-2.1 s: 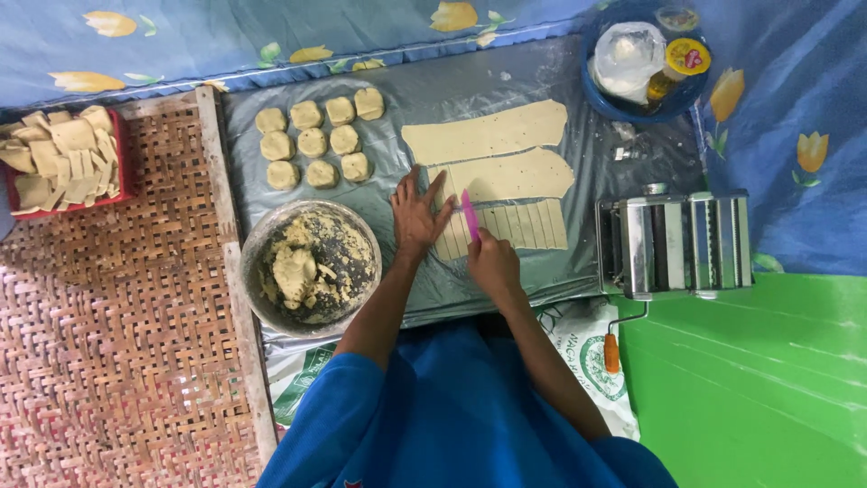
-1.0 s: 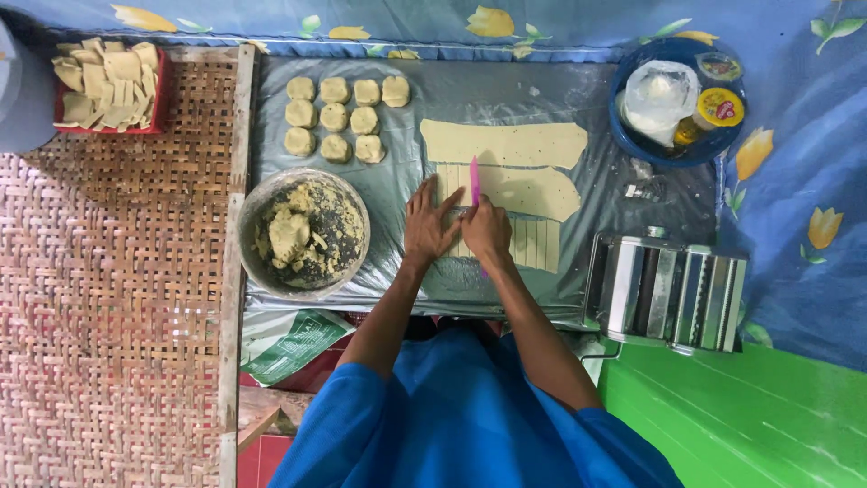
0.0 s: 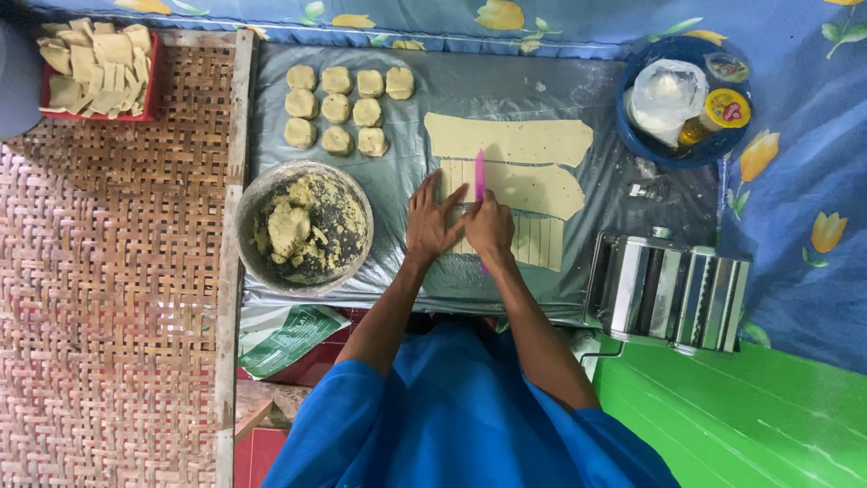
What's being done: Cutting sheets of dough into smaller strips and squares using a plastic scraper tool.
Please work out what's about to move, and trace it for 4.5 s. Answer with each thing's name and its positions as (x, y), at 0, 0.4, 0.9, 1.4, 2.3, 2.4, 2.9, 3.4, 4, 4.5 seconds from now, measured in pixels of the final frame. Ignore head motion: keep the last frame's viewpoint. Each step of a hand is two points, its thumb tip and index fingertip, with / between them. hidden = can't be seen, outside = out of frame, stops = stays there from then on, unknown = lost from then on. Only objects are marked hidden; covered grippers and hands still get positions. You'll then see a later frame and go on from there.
pink plastic scraper: (481, 188) (481, 188) (479, 187) (480, 204) (479, 205) (479, 198) (488, 191) (490, 192) (489, 193) (492, 222)
right hand: (474, 203)/(478, 201) (473, 203)/(476, 202) (473, 199)/(473, 198) (467, 215)/(475, 219) (471, 218)/(476, 219) (468, 214)/(474, 212) (484, 205)/(485, 205) (486, 205)/(488, 203) (484, 207)/(486, 206) (489, 239)/(490, 235)

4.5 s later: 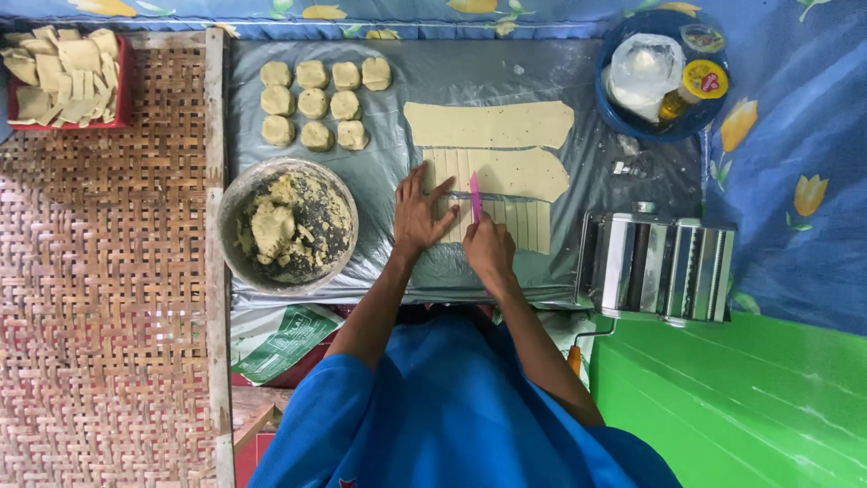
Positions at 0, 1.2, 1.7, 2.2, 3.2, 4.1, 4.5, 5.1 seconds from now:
pink plastic scraper: (477, 207) (485, 179) (482, 178) (484, 185) (485, 186) (495, 183) stops
left hand: (460, 206)/(454, 180) (458, 209)/(453, 183) (458, 209)/(451, 183) (457, 207)/(451, 182) (456, 208)/(448, 180) (479, 219)/(480, 189) (487, 216)/(488, 184) (483, 210)/(483, 177)
right hand: (475, 225)/(476, 220) (482, 193)/(483, 189) (478, 191)/(479, 188) (482, 200)/(484, 197) (482, 199)/(484, 196) (491, 196)/(493, 190) (492, 194)/(493, 189) (495, 189)/(495, 188)

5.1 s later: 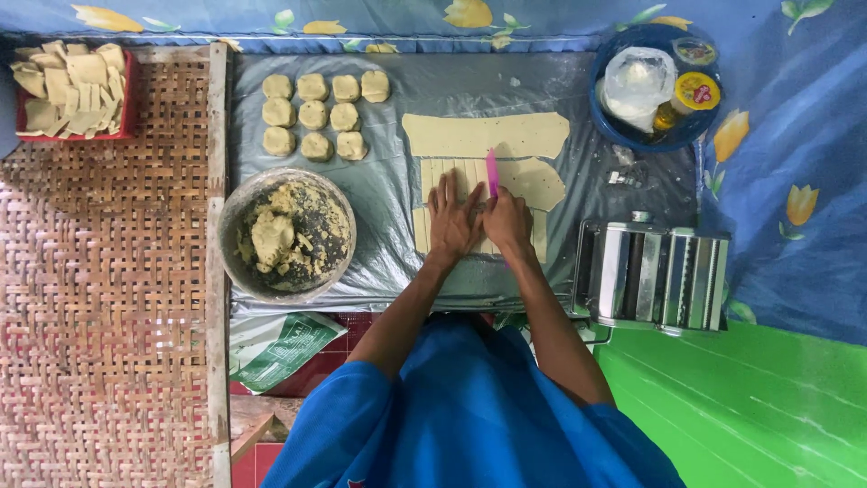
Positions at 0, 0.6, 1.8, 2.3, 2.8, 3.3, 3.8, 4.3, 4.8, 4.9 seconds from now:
pink plastic scraper: (493, 186) (496, 205) (500, 186) (502, 186) (502, 184) (508, 207) (504, 217) (504, 184) stops
right hand: (494, 196)/(494, 194) (491, 219)/(493, 222) (498, 200)/(499, 196) (500, 201)/(499, 198) (497, 197)/(500, 195) (501, 217)/(505, 222) (504, 232)/(507, 229) (500, 200)/(502, 197) stops

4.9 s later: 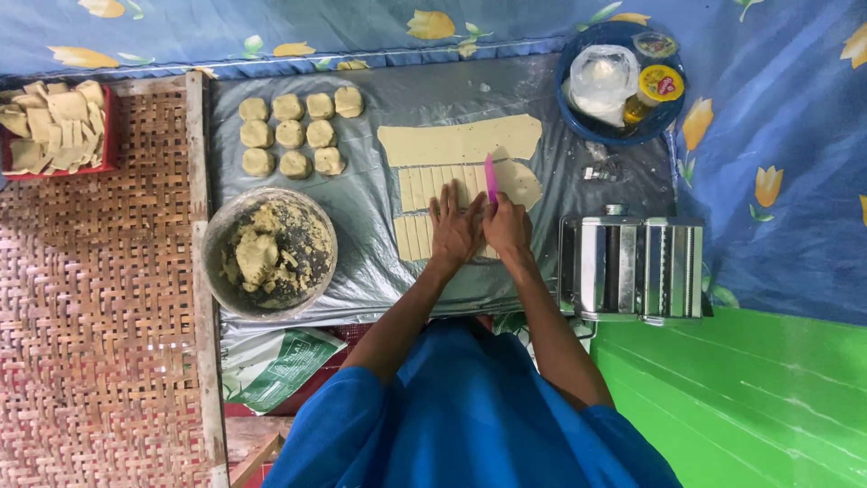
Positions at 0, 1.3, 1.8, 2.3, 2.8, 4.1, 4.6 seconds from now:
pink plastic scraper: (492, 190) (496, 207) (509, 185) (511, 195) (507, 192) (517, 228) (513, 212)
left hand: (482, 225)/(483, 193) (481, 226)/(476, 193) (488, 233)/(478, 199) (500, 239)/(499, 200) (502, 239)/(498, 199) (500, 238)/(496, 206) (499, 238)/(495, 207)
right hand: (491, 202)/(491, 202) (493, 220)/(498, 223) (508, 196)/(507, 195) (511, 204)/(510, 204) (505, 201)/(505, 204) (513, 244)/(518, 241) (508, 225)/(511, 223)

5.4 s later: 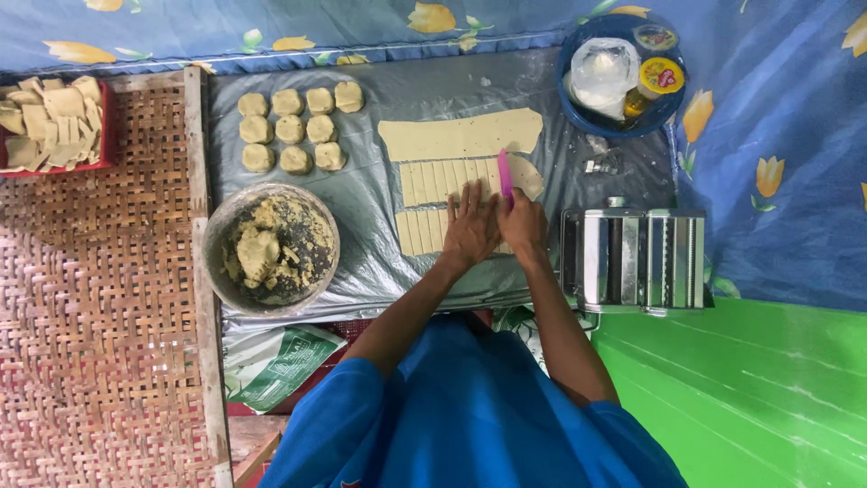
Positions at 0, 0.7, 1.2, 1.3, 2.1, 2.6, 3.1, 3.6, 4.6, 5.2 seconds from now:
pink plastic scraper: (507, 187) (515, 184) (514, 182) (513, 180) (517, 212) (516, 207) (519, 182) (523, 183) (523, 197) (526, 204)
right hand: (505, 197)/(507, 196) (514, 194)/(516, 191) (513, 194)/(514, 188) (512, 193)/(513, 188) (514, 227)/(514, 234) (514, 219)/(514, 223) (517, 196)/(517, 193) (521, 196)/(521, 192) (522, 213)/(521, 209) (525, 218)/(525, 215)

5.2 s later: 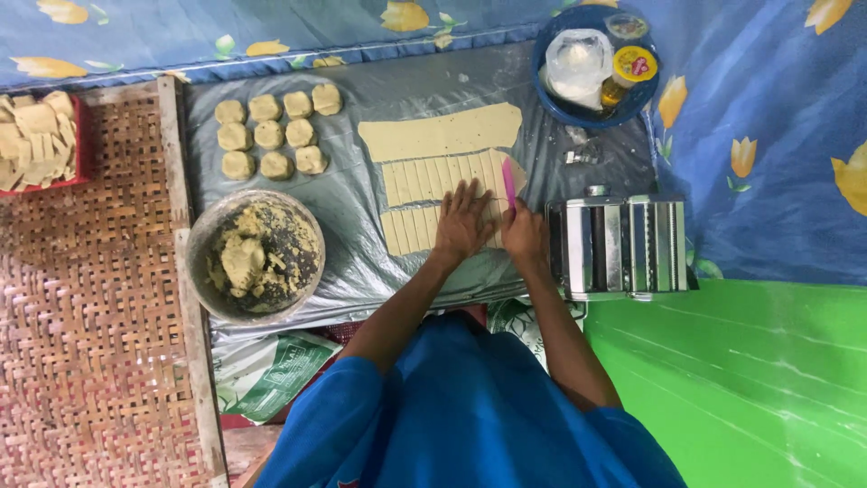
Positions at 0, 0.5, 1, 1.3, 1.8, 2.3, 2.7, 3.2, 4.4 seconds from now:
pink plastic scraper: (511, 195) (507, 180) (506, 179) (505, 174) (524, 192) (516, 218) (517, 225) (529, 201) (418, 226)
left hand: (493, 226)/(492, 193) (490, 227)/(490, 194) (489, 227)/(488, 194) (492, 228)/(490, 193) (490, 225)/(490, 196) (496, 222)/(502, 197) (496, 224)/(499, 199) (498, 222)/(502, 199) (409, 209)/(412, 218)
right hand: (510, 209)/(510, 207) (508, 193)/(509, 191) (505, 190)/(506, 188) (506, 186)/(507, 181) (523, 208)/(524, 204) (517, 232)/(517, 228) (516, 237)/(518, 232) (526, 218)/(527, 215) (510, 176)/(520, 165)

